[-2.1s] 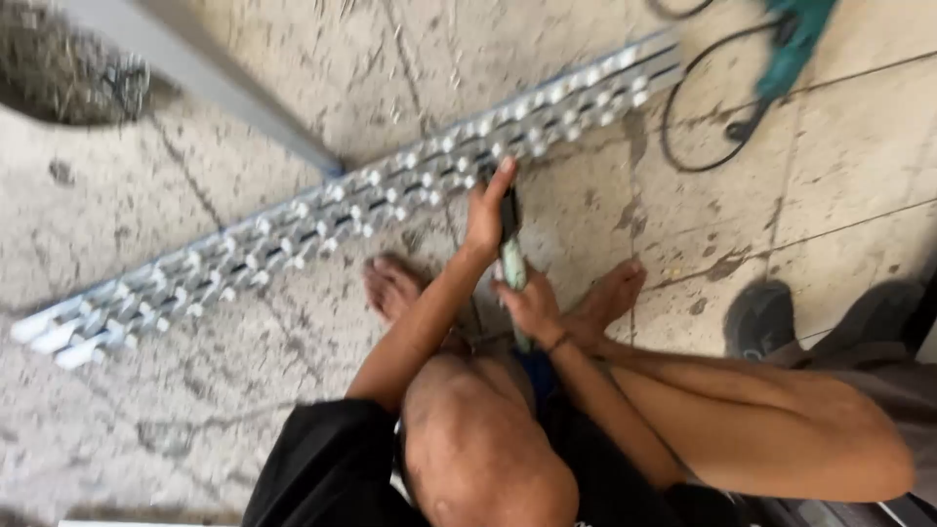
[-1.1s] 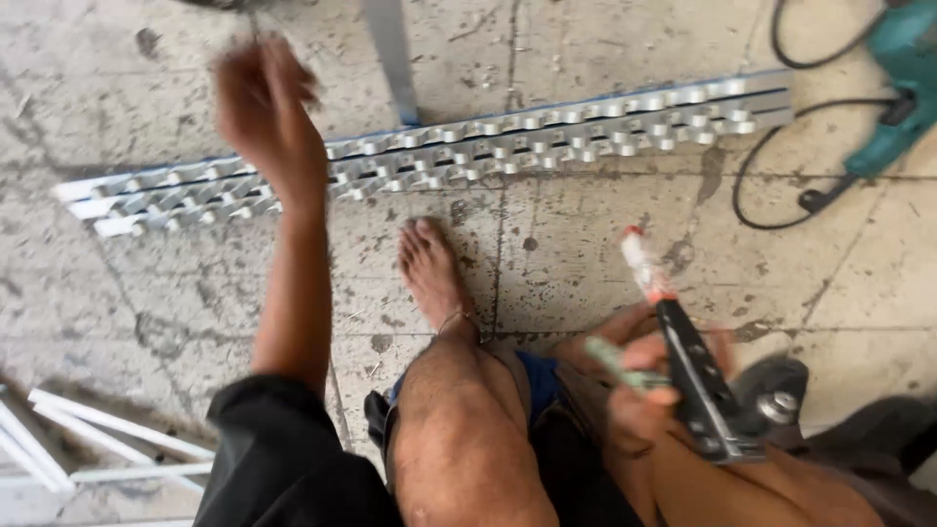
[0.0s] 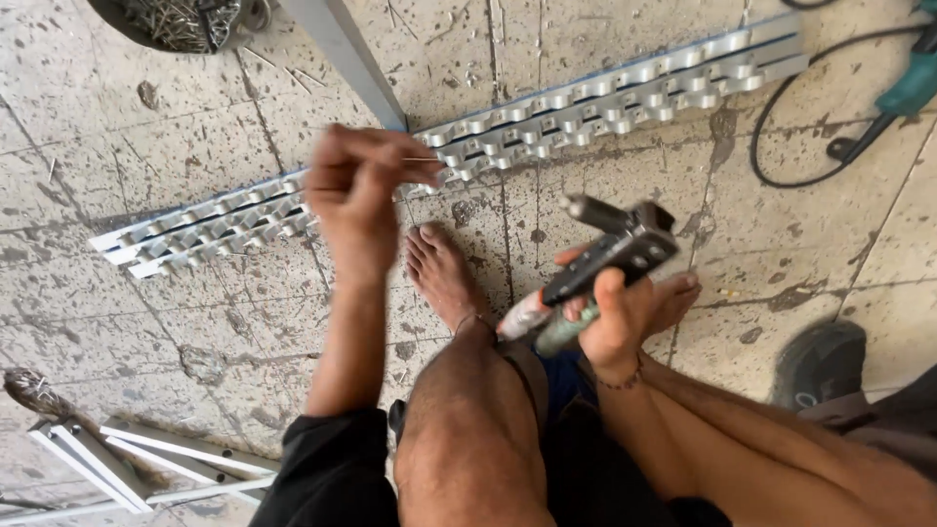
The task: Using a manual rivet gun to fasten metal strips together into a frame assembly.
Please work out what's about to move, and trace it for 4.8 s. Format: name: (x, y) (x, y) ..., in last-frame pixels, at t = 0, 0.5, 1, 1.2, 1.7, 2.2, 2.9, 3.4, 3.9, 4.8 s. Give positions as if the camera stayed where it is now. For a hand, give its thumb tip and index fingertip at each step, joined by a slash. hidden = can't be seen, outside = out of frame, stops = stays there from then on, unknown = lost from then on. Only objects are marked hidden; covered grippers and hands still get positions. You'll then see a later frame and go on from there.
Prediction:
manual rivet gun with taped handles: (593, 269) (585, 256) (591, 241) (599, 238) (577, 227) (565, 208) (564, 190) (567, 196) (559, 211) (563, 207)
silver blind rivet: (419, 160) (524, 177) (570, 145) (599, 132) hidden hidden hidden hidden hidden hidden
left hand: (384, 142)/(385, 149) (497, 158)/(493, 167) (561, 134)/(560, 114) (602, 153)/(603, 124) (594, 166)/(586, 158) (591, 171)/(585, 163) (571, 146)/(587, 153) (568, 135)/(576, 170) (568, 149)/(569, 180) (554, 153)/(558, 176)
right hand: (613, 267)/(595, 240) (616, 240)/(563, 261) (559, 246)/(570, 220) (571, 268)/(602, 234) (563, 242)/(560, 229) (545, 218)/(544, 225) (560, 225)/(577, 219) (547, 231)/(557, 240) (533, 246)/(546, 251) (536, 244)/(558, 256)

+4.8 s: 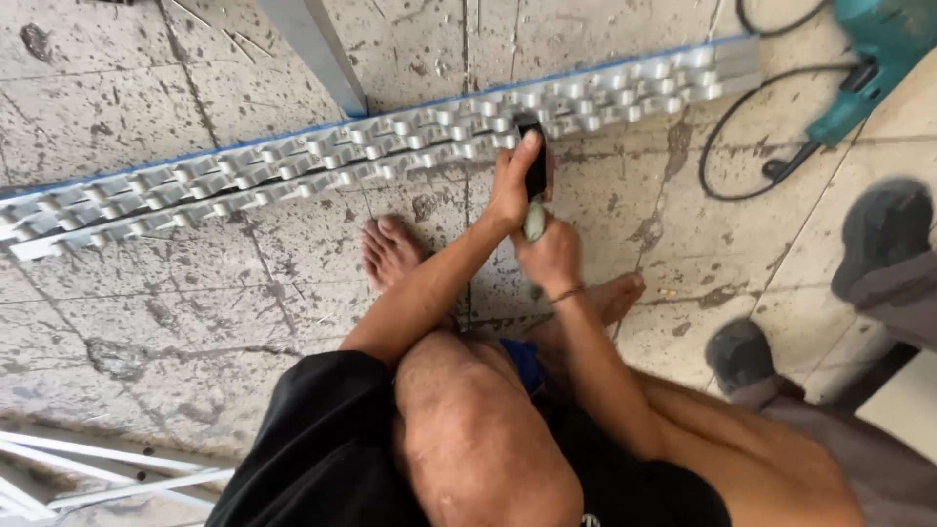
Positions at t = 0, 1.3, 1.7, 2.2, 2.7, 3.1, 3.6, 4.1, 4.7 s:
manual rivet gun with taped handles: (536, 190) (555, 197) (652, 284) (711, 332) (645, 317) (613, 272) (627, 255) (605, 224) (576, 202)
silver blind rivet: hidden hidden hidden hidden hidden hidden (606, 188) (604, 120) hidden
left hand: (531, 135)/(529, 159) (560, 125)/(573, 137) (423, 90)/(430, 88) unknown
right hand: (510, 227)/(529, 240) (520, 255)/(527, 254) (641, 317)/(625, 280) (786, 374)/(692, 316) (696, 354)/(597, 295) (646, 291)/(605, 238) (670, 261)/(593, 270) (571, 233)/(566, 236) (552, 226)/(555, 200)

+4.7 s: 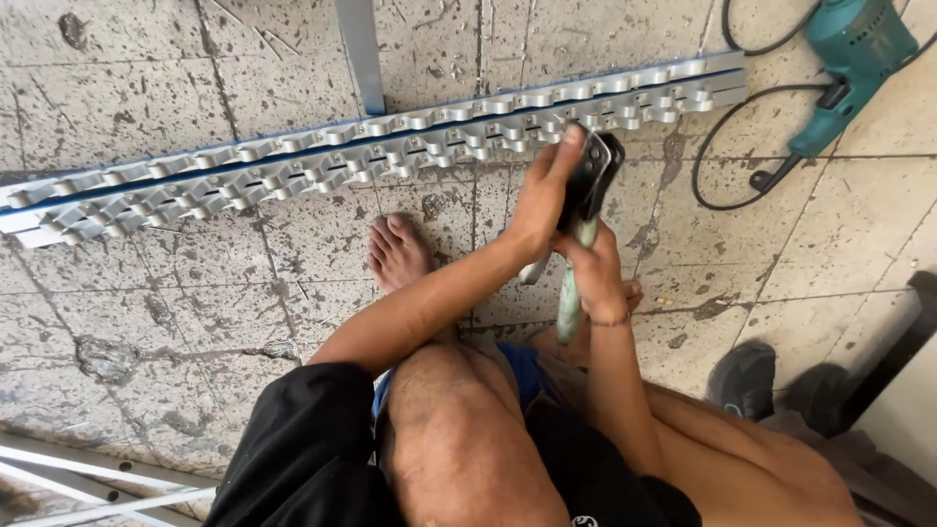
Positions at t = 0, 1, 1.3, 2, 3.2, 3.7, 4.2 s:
manual rivet gun with taped handles: (581, 212) (555, 198) (560, 194) (562, 189) (561, 218) (549, 224) (571, 232)
left hand: (603, 133)/(591, 143) (549, 105)/(565, 134) (568, 103)/(576, 138) (560, 103)/(570, 152) (562, 103)/(569, 132) (549, 118)/(572, 162) (570, 138)/(593, 170)
right hand: (556, 237)/(559, 212) (534, 226)/(540, 198) (529, 238)/(538, 234) (530, 235)/(540, 225) (545, 260)/(554, 242) (533, 258)/(544, 251) (534, 282)/(547, 293)

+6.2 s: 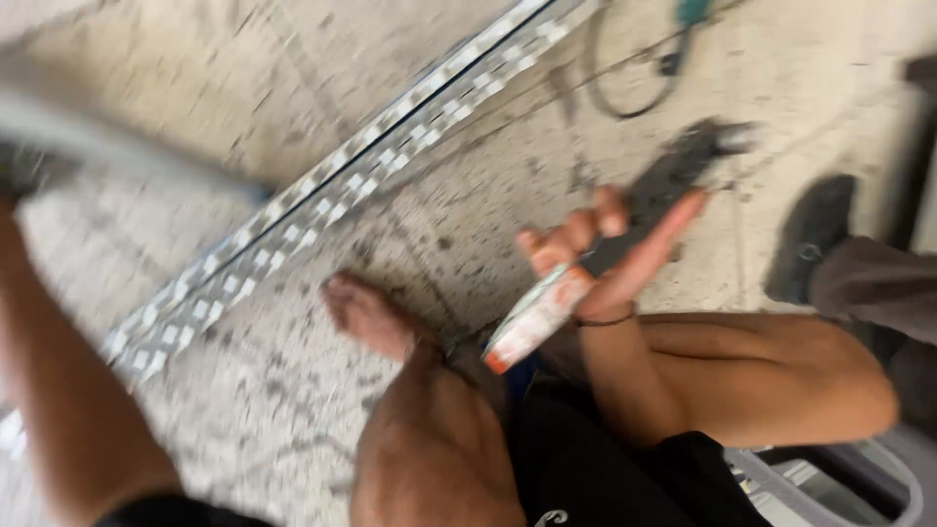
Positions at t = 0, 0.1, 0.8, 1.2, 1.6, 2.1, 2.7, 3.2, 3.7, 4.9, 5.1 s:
manual rivet gun with taped handles: (615, 246) (593, 253) (585, 267) (547, 283) (536, 268) (541, 228) (535, 210) (540, 231) (491, 180) (482, 172) (484, 175)
silver blind rivet: hidden hidden hidden hidden hidden (496, 155) (489, 113) (498, 133) (425, 115) hidden hidden
right hand: (700, 193)/(624, 239) (681, 204)/(597, 242) (674, 215)/(543, 269) (614, 249)/(503, 274) (571, 274)/(511, 257) (554, 225)/(497, 224) (544, 208)/(495, 211) (509, 261)/(514, 219) (482, 199)/(480, 196) (485, 198)/(486, 199) (500, 233)/(504, 224)

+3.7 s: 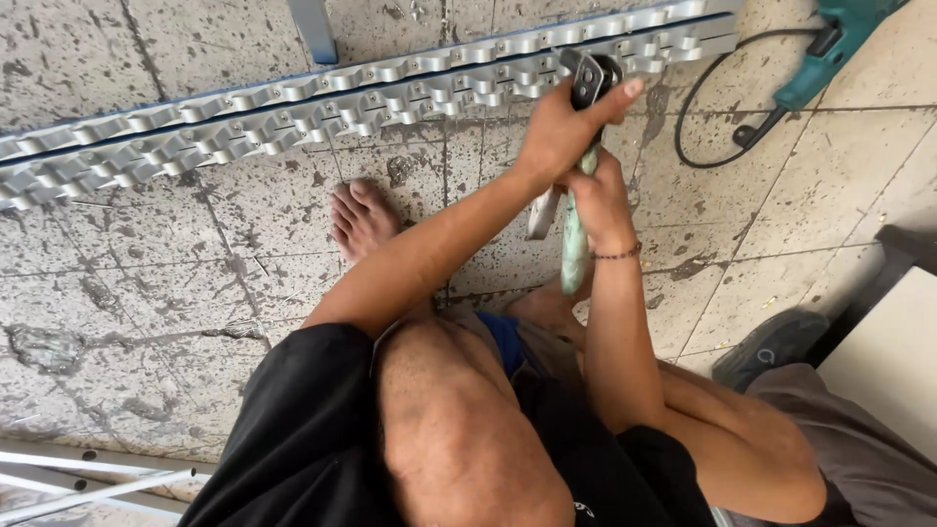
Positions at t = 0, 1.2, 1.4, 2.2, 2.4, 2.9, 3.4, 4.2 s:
manual rivet gun with taped handles: (581, 154) (582, 141) (583, 145) (585, 154) (578, 155) (593, 154) (607, 163) (587, 144)
left hand: (636, 99)/(612, 116) (583, 39)/(598, 93) (594, 35)/(589, 93) (598, 23)/(594, 70) (604, 32)/(604, 85) (591, 29)/(596, 80) (599, 46)/(614, 94) (595, 53)/(613, 97)
right hand: (558, 168)/(554, 164) (560, 169)/(558, 170) (556, 210)/(560, 203) (563, 193)/(574, 205) (558, 177)/(566, 169) (555, 200)/(563, 195) (597, 215)/(614, 220) (556, 176)/(559, 181)

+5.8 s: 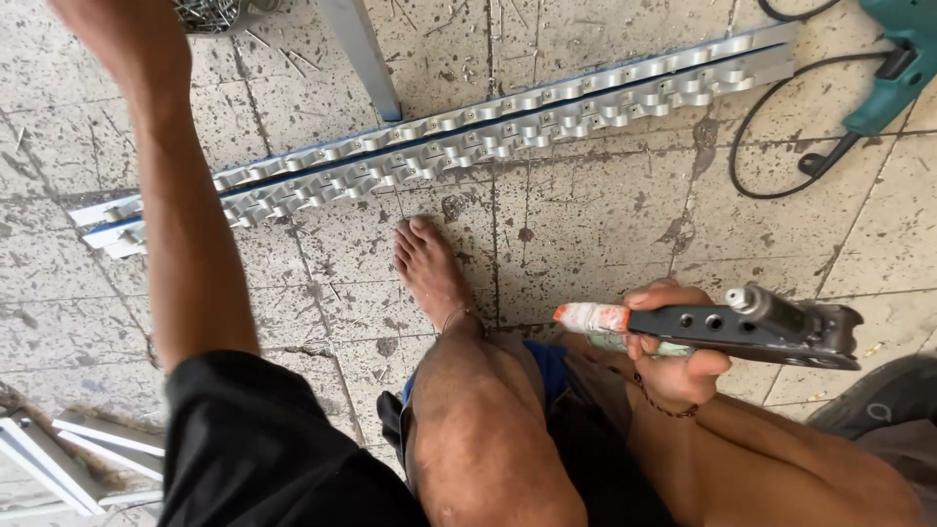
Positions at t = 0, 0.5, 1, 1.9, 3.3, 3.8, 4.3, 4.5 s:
manual rivet gun with taped handles: (703, 328) (619, 256) (641, 251) (630, 217) (620, 215) (635, 207) (608, 205) (623, 204)
silver blind rivet: hidden (563, 147) (618, 149) (606, 129) hidden hidden hidden hidden
left hand: outside (481, 107)/(475, 101) (590, 143)/(591, 128) (686, 169)/(659, 179) (598, 97)/(642, 137) (620, 103)/(653, 135) (606, 103)/(644, 142) (608, 97)/(642, 134)
right hand: (728, 369)/(641, 304) (649, 307)/(588, 278) (654, 261)/(589, 260) (608, 224)/(608, 208) (599, 265)/(612, 240) (619, 243)/(650, 268) (588, 234)/(605, 213) (610, 232)/(634, 249)

